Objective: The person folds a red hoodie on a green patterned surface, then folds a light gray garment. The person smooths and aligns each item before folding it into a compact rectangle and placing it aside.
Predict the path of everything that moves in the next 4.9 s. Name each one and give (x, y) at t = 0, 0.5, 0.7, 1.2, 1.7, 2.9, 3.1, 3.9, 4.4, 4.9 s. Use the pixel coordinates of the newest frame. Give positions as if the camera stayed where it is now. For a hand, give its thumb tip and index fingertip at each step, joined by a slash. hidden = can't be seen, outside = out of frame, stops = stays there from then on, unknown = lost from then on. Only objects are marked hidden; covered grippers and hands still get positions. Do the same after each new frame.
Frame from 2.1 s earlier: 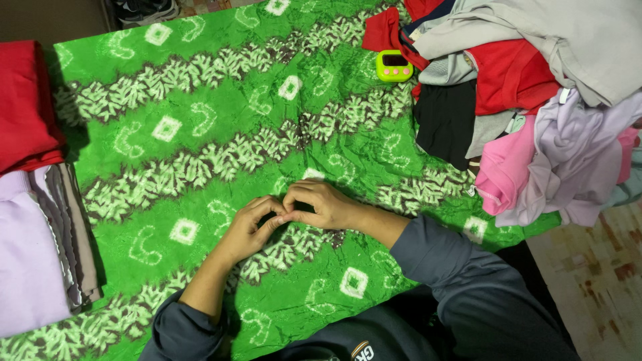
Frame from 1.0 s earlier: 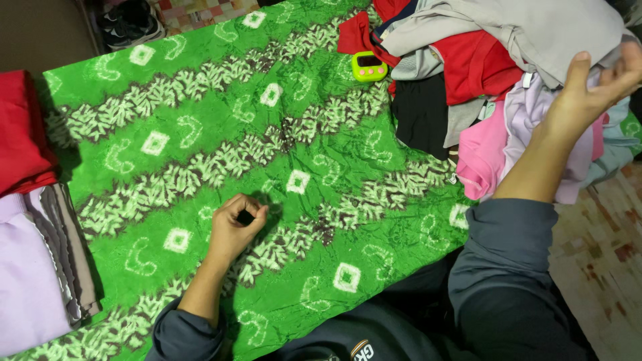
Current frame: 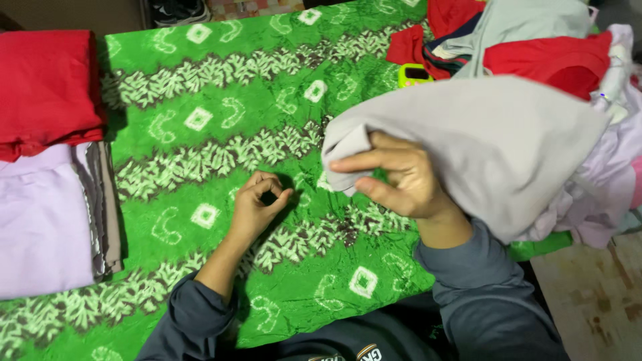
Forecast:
light gray garment with straps: (492, 140) (403, 167) (399, 166) (395, 164) (396, 168) (304, 161) (314, 164) stops
left hand: (288, 192)/(278, 195) (279, 185)/(285, 187) (284, 188)/(290, 189) (289, 190)/(293, 185) (289, 196)/(287, 176) (169, 171)/(155, 156) (191, 160)/(168, 138) (244, 174)/(231, 146) stops
right hand: (360, 177)/(346, 161) (304, 178)/(296, 174) (296, 188)/(292, 179) (310, 168)/(309, 168) (307, 182)/(301, 179) (450, 83)/(453, 76) (443, 86)/(441, 83) (386, 104)/(383, 105) (384, 105)/(380, 116) (376, 109)/(375, 106)

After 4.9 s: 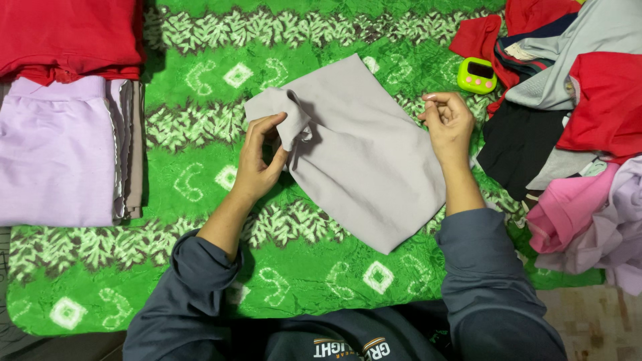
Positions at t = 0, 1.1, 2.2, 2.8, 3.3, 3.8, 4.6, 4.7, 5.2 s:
light gray garment with straps: (359, 152) (352, 152) (428, 139) (440, 134) (337, 74) (384, 122) (349, 116) (350, 114) (354, 135)
left hand: (285, 147)/(281, 116) (275, 133)/(266, 132) (262, 123)/(262, 119) (363, 135)/(356, 117) (22, 57)/(20, 38) (90, 93)/(104, 96) (335, 145)/(332, 135) (334, 141)/(336, 132) (340, 182)/(340, 141)
right hand: (428, 103)/(427, 100) (350, 146)/(340, 128) (607, 104)/(611, 64) outside outside (640, 104)/outside (347, 160)/(343, 137) (345, 160)/(341, 133) (409, 116)/(410, 84)

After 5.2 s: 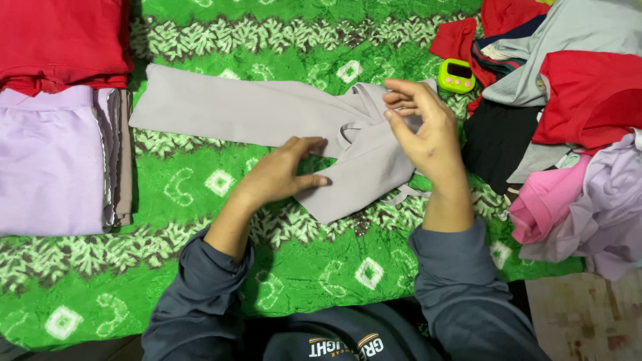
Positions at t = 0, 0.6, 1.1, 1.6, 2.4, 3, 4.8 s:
light gray garment with straps: (336, 135) (329, 119) (320, 133) (297, 127) (292, 128) (391, 136) (341, 143)
left hand: (325, 182)/(322, 142) (329, 171)/(320, 122) (255, 128)/(259, 110) (308, 157)/(302, 138) (315, 166)/(322, 144) (215, 122)/(221, 102) (55, 169)/(61, 138)
right hand: (387, 115)/(386, 84) (338, 168)/(344, 147) (398, 147)/(401, 129) (318, 201)/(313, 132) (351, 170)/(333, 133) (616, 105)/(616, 95) unknown

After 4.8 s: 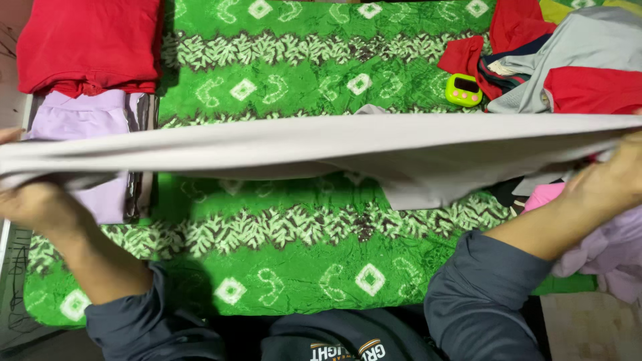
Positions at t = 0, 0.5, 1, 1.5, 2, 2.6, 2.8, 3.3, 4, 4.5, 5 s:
light gray garment with straps: (351, 148) (299, 158) (304, 153) (323, 235) (293, 69) (292, 116) (291, 126) (293, 138) stops
left hand: (80, 163)/(88, 134) (183, 184)/(174, 138) (200, 172)/(194, 159) (207, 125)/(216, 116) (59, 108)/(54, 91) (55, 198)/(52, 187) (36, 215)/(40, 212) (3, 239)/(13, 221) (303, 120)/(288, 95) (305, 120)/(286, 94) (309, 120)/(284, 92)

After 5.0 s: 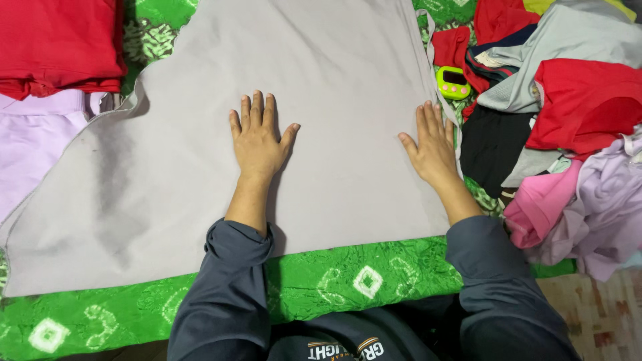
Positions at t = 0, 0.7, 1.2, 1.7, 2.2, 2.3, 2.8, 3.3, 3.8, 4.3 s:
left hand: (297, 124)/(268, 95) (294, 124)/(270, 96) (291, 134)/(269, 102) (208, 192)/(168, 157) (224, 87)/(198, 57) (220, 80)/(187, 53) (214, 92)/(182, 67) (217, 93)/(184, 67) (215, 91)/(182, 65) (202, 98)/(172, 72)
right hand: (396, 138)/(418, 106) (448, 200)/(465, 173) (476, 221)/(490, 195) (400, 195)/(410, 154) (242, 128)/(245, 88) (260, 111)/(270, 73) (343, 36)/(370, 12) (343, 32)/(359, 2) (286, 134)/(287, 91) (398, 120)/(413, 97)

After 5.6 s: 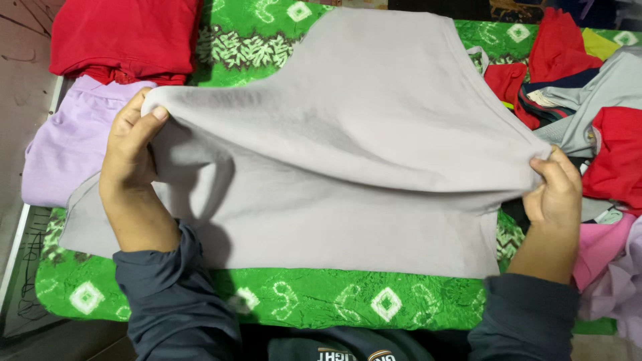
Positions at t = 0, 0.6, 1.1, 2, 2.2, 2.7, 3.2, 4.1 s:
light gray garment with straps: (331, 160) (337, 244) (348, 17) (342, 121) (335, 136) (328, 141) (330, 143) (338, 168)
left hand: (166, 114)/(171, 108) (160, 139)/(156, 132) (107, 5)/outside (212, 188)/(200, 182) (197, 208)/(194, 201) (201, 213)/(198, 208) (207, 211)/(203, 207) (185, 93)/(186, 80)
right hand: (532, 161)/(528, 145) (563, 165)/(565, 162) outside (475, 191)/(482, 192) (484, 238)/(487, 234) (482, 243)/(483, 241) (481, 240)/(486, 237) (394, 158)/(406, 129)

